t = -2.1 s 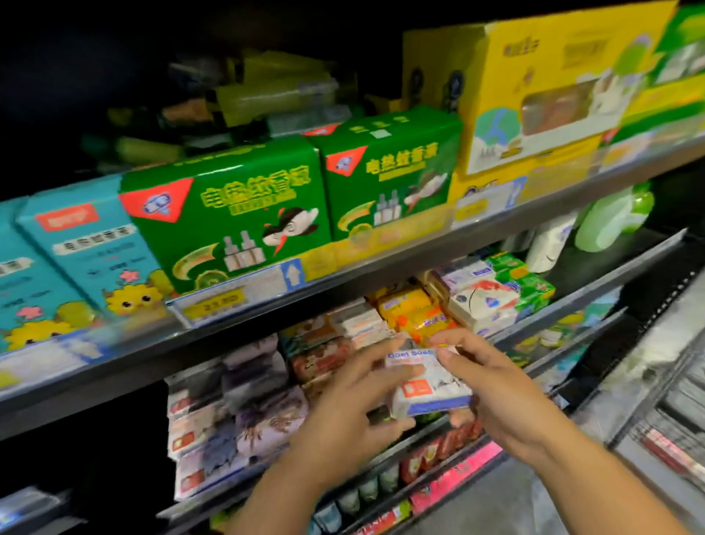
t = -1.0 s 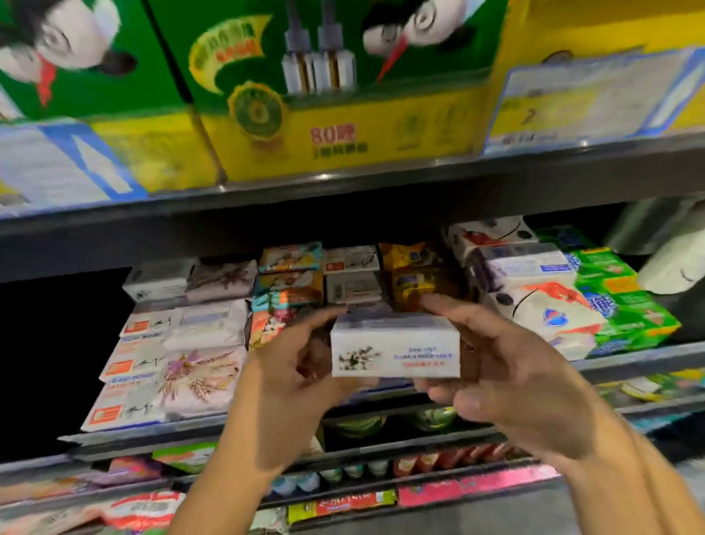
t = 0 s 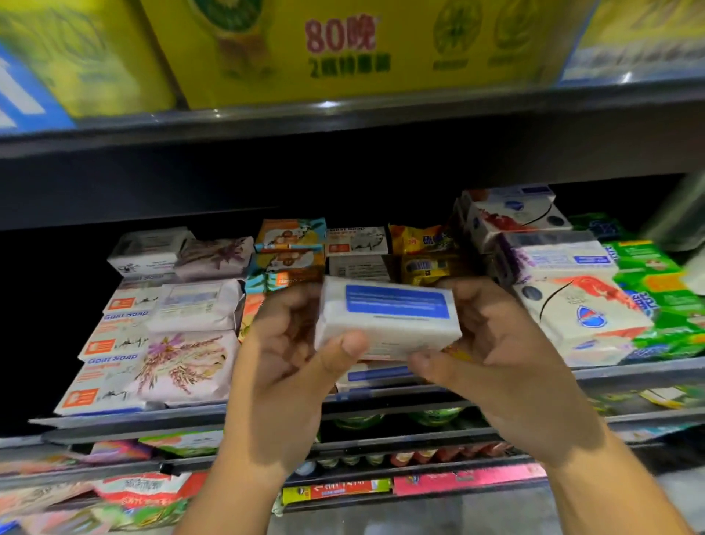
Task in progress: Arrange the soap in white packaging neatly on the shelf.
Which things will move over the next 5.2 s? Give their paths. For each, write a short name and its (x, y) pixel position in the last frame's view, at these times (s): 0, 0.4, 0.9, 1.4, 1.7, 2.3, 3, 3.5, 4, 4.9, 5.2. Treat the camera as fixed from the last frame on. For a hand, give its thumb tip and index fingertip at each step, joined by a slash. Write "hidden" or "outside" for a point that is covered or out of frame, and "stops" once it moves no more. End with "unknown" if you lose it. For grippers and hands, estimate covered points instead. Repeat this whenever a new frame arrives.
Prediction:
white Goat Soap bar: (388, 319) (406, 329) (374, 323) (388, 296) (343, 321) (248, 281) (107, 289) (110, 291) (118, 290) stops
white Goat Soap bar: (380, 376) (380, 376) (380, 376) (380, 376) (380, 376) (380, 376) hidden hidden (325, 361) (397, 436) (474, 527)
left hand: (370, 328)/(350, 285) (404, 347)/(346, 252) (361, 337)/(318, 276) (355, 305)/(360, 257) (351, 353)/(332, 298) (210, 352)/(218, 327) (164, 389)/(165, 364) (162, 387)/(170, 354) (253, 382)/(253, 360) (371, 426)/(363, 332) (407, 409)/(377, 356)
right hand: (402, 367)/(421, 298) (404, 390)/(448, 283) (405, 341)/(433, 246) (457, 254)/(411, 272) (374, 323)/(370, 293) (237, 301)/(256, 244) (96, 291)/(102, 266) (121, 285)/(133, 267) (337, 380)/(331, 303) (422, 404)/(415, 330) (444, 412)/(424, 360)

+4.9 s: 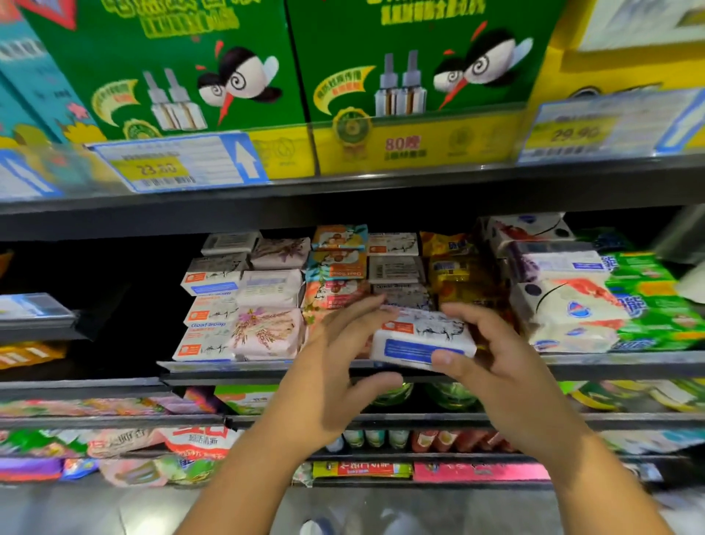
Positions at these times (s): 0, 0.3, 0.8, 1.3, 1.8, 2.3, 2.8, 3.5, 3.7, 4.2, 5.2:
white Goat Soap bar: (423, 339) (431, 349) (464, 341) (482, 347) (462, 359) (467, 346) (440, 345) (429, 325) (420, 348) (375, 319) (203, 301)
left hand: (404, 369)/(401, 305) (429, 349)/(410, 321) (439, 381)/(452, 327) (467, 420)/(462, 304) (469, 359)/(434, 327) (456, 381)/(427, 320) (493, 378)/(454, 299) (408, 310)/(399, 304) (406, 318)/(405, 331) (346, 332)/(341, 305) (188, 377)/(180, 328)
right hand: (439, 352)/(437, 307) (453, 353)/(442, 324) (557, 371)/(492, 311) (540, 327)/(520, 309) (503, 358)/(487, 326) (503, 399)/(487, 321) (424, 391)/(437, 326) (470, 317)/(458, 296) (458, 310)/(448, 331) (389, 322)/(399, 310) (197, 309)/(200, 290)

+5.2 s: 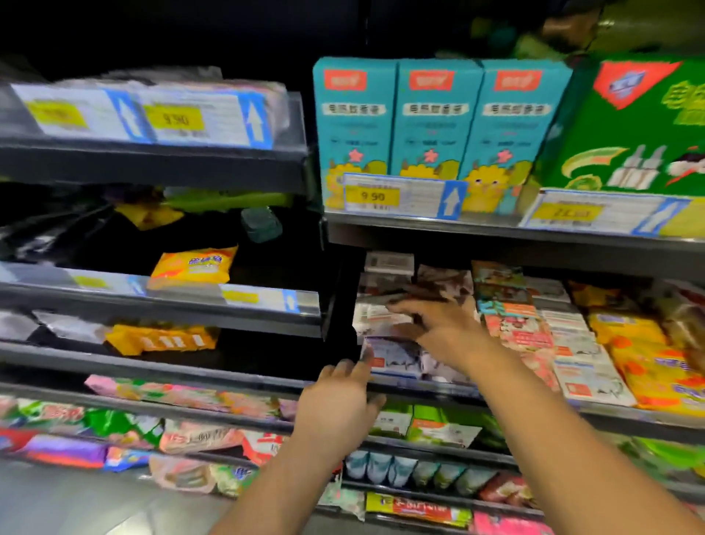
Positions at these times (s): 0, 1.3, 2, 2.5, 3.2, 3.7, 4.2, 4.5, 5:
white Goat Soap bar: (546, 289) (546, 289) (546, 290) (551, 293) (611, 321) (655, 392) (660, 387) (595, 384) (487, 371)
left hand: (383, 389)/(368, 340) (542, 328)/(521, 293) (532, 319)/(520, 295) unknown
right hand: (396, 325)/(390, 307) (580, 331)/(562, 294) (568, 330)/(547, 292) (568, 331)/(554, 277) (611, 321)/(635, 322) (687, 385)/(676, 367) outside/(665, 370) (609, 365)/(614, 354) (508, 396)/(503, 358)

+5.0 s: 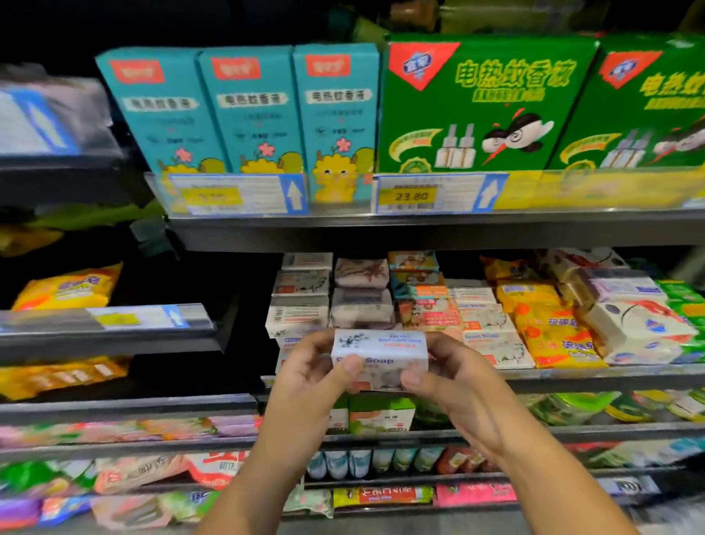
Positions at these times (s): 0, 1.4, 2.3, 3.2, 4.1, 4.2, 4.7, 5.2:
white Goat Soap bar: (380, 359) (317, 396) (343, 381) (292, 350) (298, 349) stops
left hand: (360, 359)/(350, 333) (337, 417)/(325, 347) (319, 393)/(327, 374) (238, 401)/(245, 397) (435, 336)/(434, 308) (457, 325)/(441, 289) (441, 318)/(430, 289) (439, 320)/(430, 286)
right hand: (395, 381)/(396, 344) (311, 442)/(317, 382) (353, 397)/(345, 349) (288, 363)/(291, 334) (505, 333)/(486, 294) (509, 336)/(481, 285) (480, 329)/(470, 287) (490, 327)/(476, 277)

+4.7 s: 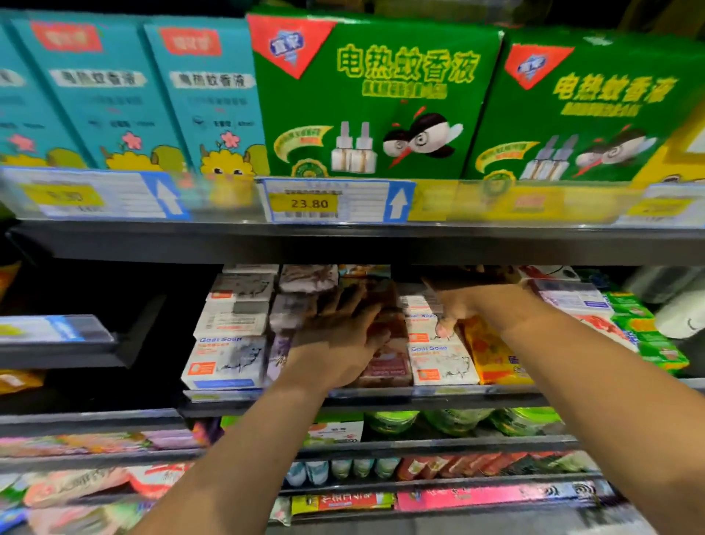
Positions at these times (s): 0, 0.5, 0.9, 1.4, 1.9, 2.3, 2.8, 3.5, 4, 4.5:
white Goat Soap bar: (419, 301) (419, 299) (424, 295) (495, 381) (538, 364) (500, 345) (491, 351) (468, 344) (467, 353) (466, 351)
left hand: (384, 329)/(378, 297) (382, 331)/(377, 294) (385, 330)/(380, 295) (399, 333)/(411, 284) (491, 385)/(508, 338) (468, 345)/(451, 312) (473, 357)/(477, 341) (469, 350)/(473, 337) (500, 378)/(470, 319) (464, 343)/(438, 346)
right hand: (431, 340)/(426, 294) (440, 338)/(431, 285) (441, 304)/(437, 273) (491, 361)/(498, 348) (562, 361)/(529, 337) (515, 355)/(516, 313) (508, 367)/(499, 342) (485, 376)/(488, 336) (444, 406)/(452, 348) (476, 351)/(479, 321)

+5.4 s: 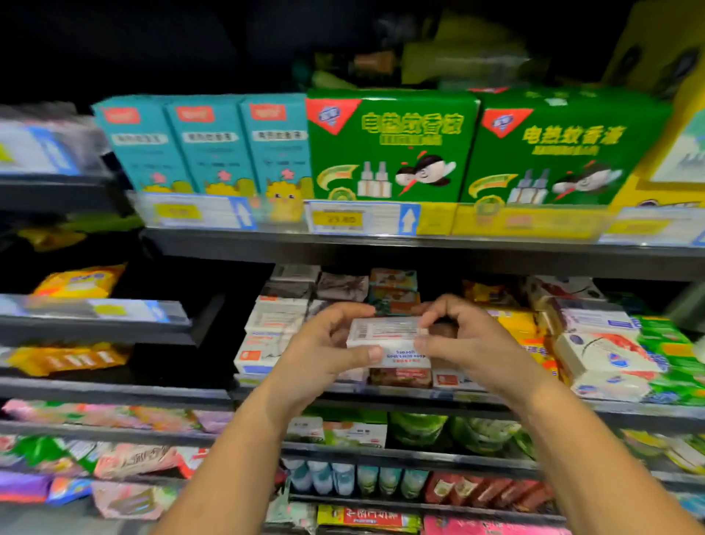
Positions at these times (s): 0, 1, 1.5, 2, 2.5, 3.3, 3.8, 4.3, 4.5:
white Goat Soap bar: (389, 341) (278, 286) stops
white Goat Soap bar: (454, 335) (454, 335) (452, 342) (450, 349) (446, 344) (454, 330) (448, 370) (354, 414) (324, 414)
left hand: (383, 353)/(375, 316) (297, 350)/(278, 318) (297, 350)/(278, 318) (309, 350)/(279, 326) (361, 341)/(352, 305) (360, 338)/(352, 301) (362, 329)/(347, 298) (330, 428)/(336, 386) (307, 431)/(303, 376)
right hand: (410, 346)/(425, 329) (284, 290)/(288, 279) (395, 323)/(394, 307) (449, 372)/(446, 313) (453, 372)/(450, 309) (454, 344)/(459, 318) (445, 351)/(448, 343) (358, 407)/(356, 384) (346, 390)/(335, 384)

